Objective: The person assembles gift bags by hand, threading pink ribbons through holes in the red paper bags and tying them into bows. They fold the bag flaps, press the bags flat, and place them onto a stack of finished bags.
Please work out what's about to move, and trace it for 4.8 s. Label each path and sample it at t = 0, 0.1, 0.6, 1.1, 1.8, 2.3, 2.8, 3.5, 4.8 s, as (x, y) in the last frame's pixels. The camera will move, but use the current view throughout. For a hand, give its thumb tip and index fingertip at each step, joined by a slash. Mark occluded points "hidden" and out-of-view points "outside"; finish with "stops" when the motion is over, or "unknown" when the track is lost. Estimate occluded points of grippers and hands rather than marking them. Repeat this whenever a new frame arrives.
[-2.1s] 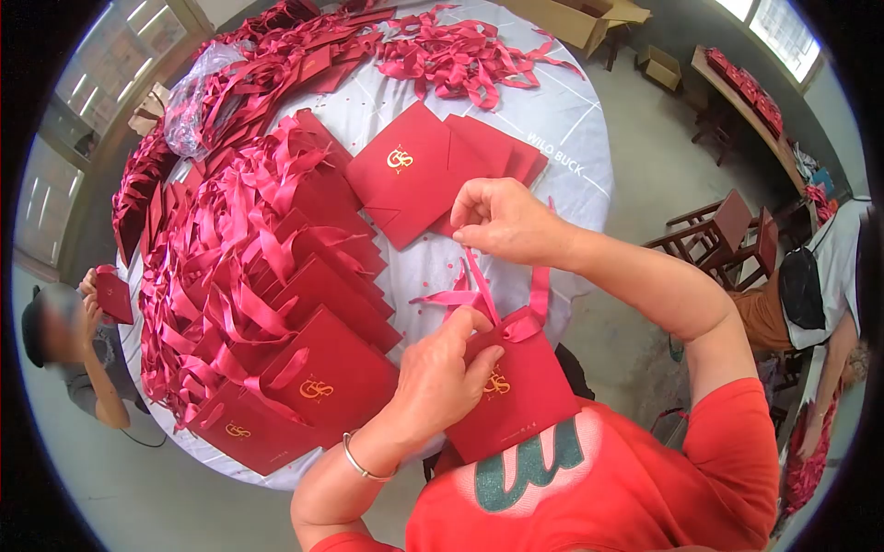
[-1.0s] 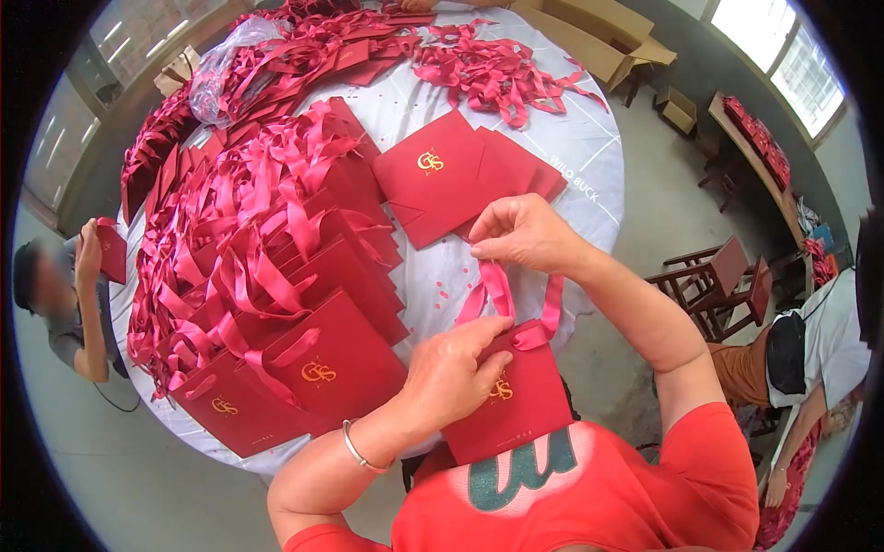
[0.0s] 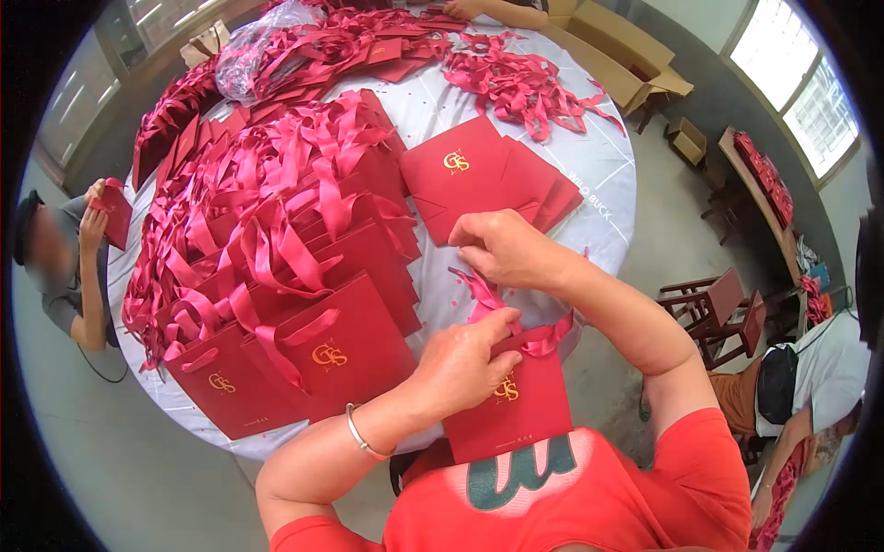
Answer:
red paper gift bag with gold logo: (508, 395) (506, 394) (511, 396) (510, 397) (510, 396) (513, 397) (511, 399) (515, 397) (531, 369)
pink satin ribbon: (540, 338) (540, 337) (541, 338) (541, 337) (543, 337) (550, 340) (588, 350) (526, 325) (559, 317)
left hand: (517, 357)/(516, 316) (517, 358)/(514, 320) (517, 358)/(516, 318) (517, 359)/(528, 331) (518, 358)/(523, 333) (514, 347)/(511, 329) (516, 342)/(515, 336) (491, 342)/(503, 322) (488, 339)/(509, 327)
right hand: (463, 253)/(456, 239) (458, 265)/(456, 244) (485, 245)/(484, 230) (493, 247)/(492, 231) (494, 241)/(491, 225) (573, 339)/(584, 323) (640, 395)/(631, 366) (533, 339)/(524, 329) (563, 305)/(551, 269)

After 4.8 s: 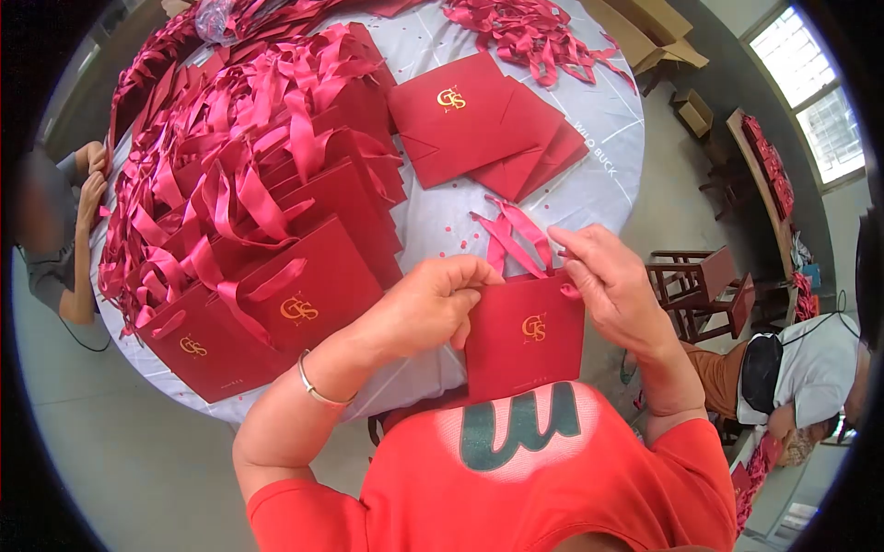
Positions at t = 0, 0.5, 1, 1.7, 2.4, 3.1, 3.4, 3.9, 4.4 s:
red paper gift bag with gold logo: (524, 335) (518, 342) (519, 342) (526, 356) (539, 357) (550, 361) stops
pink satin ribbon: (559, 280) (537, 292) (535, 294) (551, 331) (551, 361) (554, 349) (553, 359) stops
left hand: (478, 297)/(501, 284) (473, 297)/(490, 296) (475, 299)/(492, 297) (493, 320)/(487, 308) (503, 340)/(501, 313) (520, 341)/(526, 328) (518, 354)/(526, 342) (510, 342)/(518, 333) (508, 363)/(519, 342)
right hand: (564, 266)/(554, 226) (533, 309)/(531, 302) (521, 324)/(526, 322) (507, 269)/(501, 264) (508, 311)/(493, 292) (505, 315)/(491, 288) (504, 319)/(491, 289) (504, 303)/(500, 276) (503, 319)/(488, 294)

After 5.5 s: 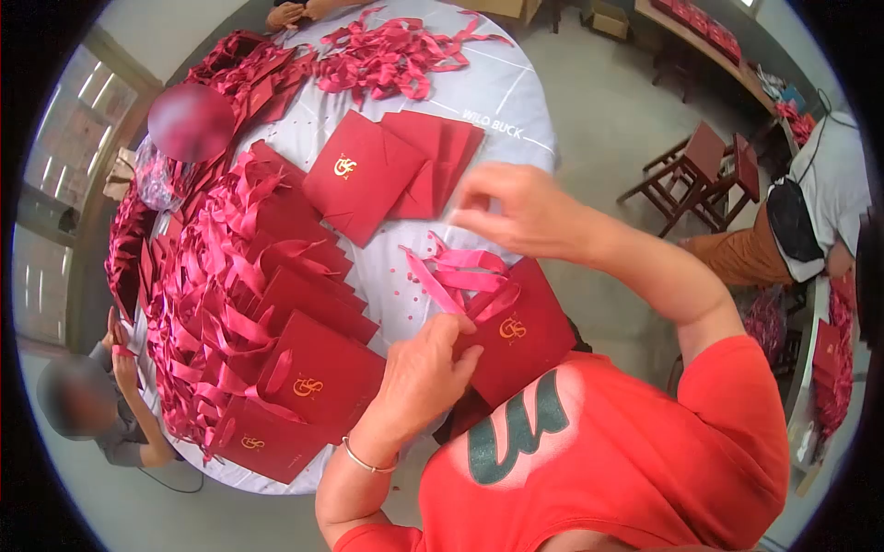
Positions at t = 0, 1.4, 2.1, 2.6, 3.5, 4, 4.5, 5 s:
red paper gift bag with gold logo: (511, 335) (242, 477) (258, 472) (248, 435) (246, 433) (240, 446) (240, 429) (217, 398)
pink satin ribbon: (490, 304) (212, 461) (228, 460) (217, 419) (218, 427) (215, 436) (212, 420) (190, 389)
stack of red gift bags with ribbon handles: (256, 306) (256, 306) (256, 306) (246, 297) (219, 318) (201, 353) (211, 316) (211, 297)
left hand: (472, 353)/(462, 328) (262, 504)/(245, 496) (289, 467)/(239, 479) (261, 439)/(217, 439) (295, 443)/(231, 467) (363, 442)/(316, 446) (354, 463)/(351, 472) (362, 468)/(360, 478)
right hand: (462, 219)/(466, 204) (253, 449)/(230, 427) (271, 445)/(225, 430) (325, 392)/(252, 359) (259, 343)/(222, 344) (311, 433)/(276, 445) (298, 430)/(272, 434) (272, 403)/(249, 408)

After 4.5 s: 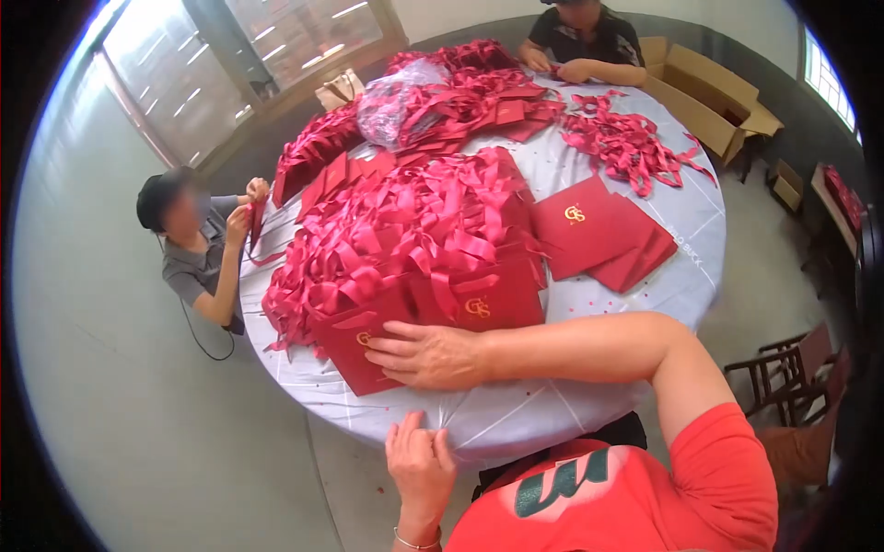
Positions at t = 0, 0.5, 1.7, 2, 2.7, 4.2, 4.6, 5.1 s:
red paper gift bag with gold logo: (370, 345) (365, 309) (372, 333) stops
pink satin ribbon: (354, 320) (349, 285) (349, 312) stops
red paper gift bag with gold logo: (581, 226) (581, 226) (582, 226) (591, 222) (601, 326) (593, 340) stops
pink satin ribbon: hidden hidden hidden hidden hidden (608, 278) (616, 289) (672, 301)
left hand: (443, 433)/(435, 438) (447, 442)/(439, 448) (557, 354)/(546, 344) (596, 323)/(589, 308) (584, 302)/(582, 277) (579, 277)/(588, 283) (601, 320)/(590, 290) (594, 330)/(591, 291)
right hand: (418, 379)/(391, 368) (409, 346)/(385, 336) (609, 232)/(624, 197) (608, 228)/(619, 200) (633, 328)/(637, 305) (611, 292)/(608, 268) (661, 242)/(653, 247) (637, 344)/(642, 339)

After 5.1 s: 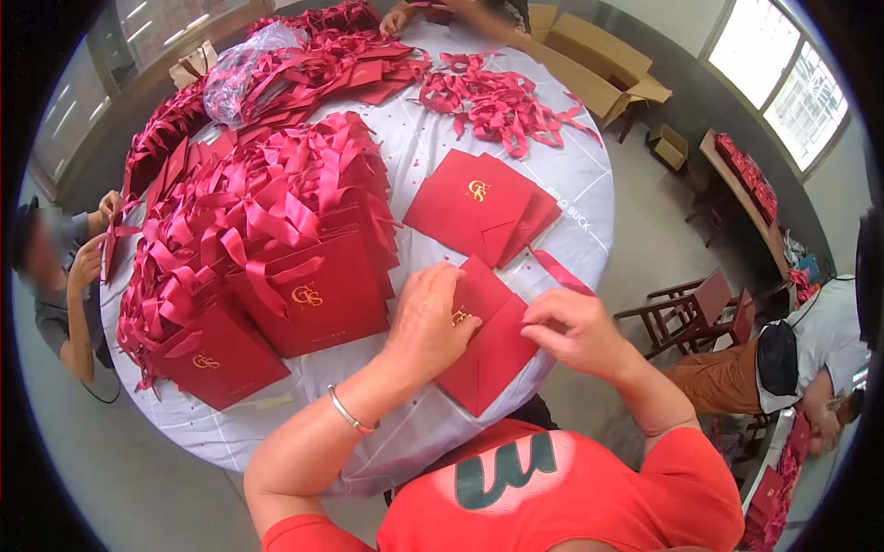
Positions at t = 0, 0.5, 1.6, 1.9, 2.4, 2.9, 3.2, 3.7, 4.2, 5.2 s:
red paper gift bag with gold logo: (477, 335) (472, 362) (483, 383) (482, 384) (485, 388) (485, 389) (497, 389) (508, 387) (495, 383) (484, 390)
pink satin ribbon: (566, 277) (563, 287) (553, 280) (554, 280) (560, 289) (541, 335) (561, 338) (541, 352) (525, 343) (537, 332)
left hand: (471, 319)/(462, 274) (469, 310)/(461, 289) (467, 343)/(484, 335) (470, 343)/(485, 332) (474, 342)/(491, 334) (484, 342)/(478, 329) (500, 353)/(488, 337) (504, 353)/(494, 338) (487, 337)/(479, 323) (466, 336)/(479, 319)
right hand: (527, 331)/(533, 324) (524, 365)/(529, 352) (516, 338)/(516, 328) (508, 340)/(508, 331) (503, 344)/(508, 338) (494, 313)/(486, 303) (495, 337)/(485, 338) (466, 281)/(461, 264) (549, 345)/(545, 327) (551, 312)/(559, 310)

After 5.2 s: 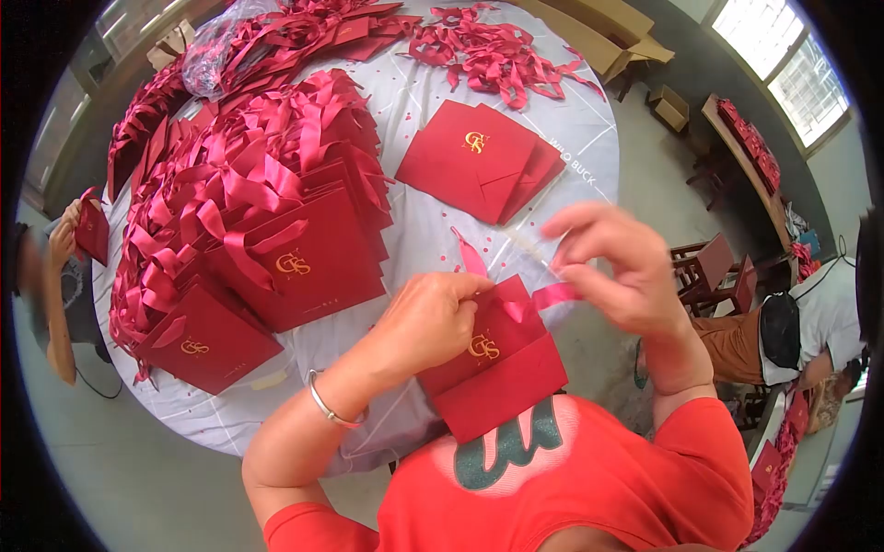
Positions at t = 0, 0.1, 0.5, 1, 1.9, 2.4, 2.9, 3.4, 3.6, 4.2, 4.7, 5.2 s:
red paper gift bag with gold logo: (489, 359) (492, 360) (508, 350) (507, 347) (500, 352) (495, 355) (491, 358) (499, 359) (503, 356) (524, 352) (528, 348) (522, 344)
pink satin ribbon: (547, 297) (533, 304) (544, 300) (546, 292) (509, 275) (500, 273) (497, 272) (491, 263) (510, 307) (535, 312) (527, 306) (510, 331)
left hand: (467, 299)/(481, 281) (470, 301)/(484, 286) (453, 302)/(467, 293) (452, 302)/(474, 304) (458, 310)/(470, 315) (453, 315)/(466, 321) (454, 313)/(468, 314) (453, 317)/(463, 315) (455, 314)/(468, 313) (475, 328)/(457, 308) (474, 326)/(468, 306) (470, 316)/(479, 314)
right hand: (563, 274)/(572, 272) (529, 281)/(528, 276) (535, 283)/(533, 277) (540, 271)/(531, 262) (507, 315)/(503, 302) (506, 313)/(503, 304) (492, 323)/(487, 313) (473, 318)/(480, 308) (477, 288)/(479, 286) (477, 309)/(449, 299) (474, 234)/(475, 225) (558, 346)/(559, 335)

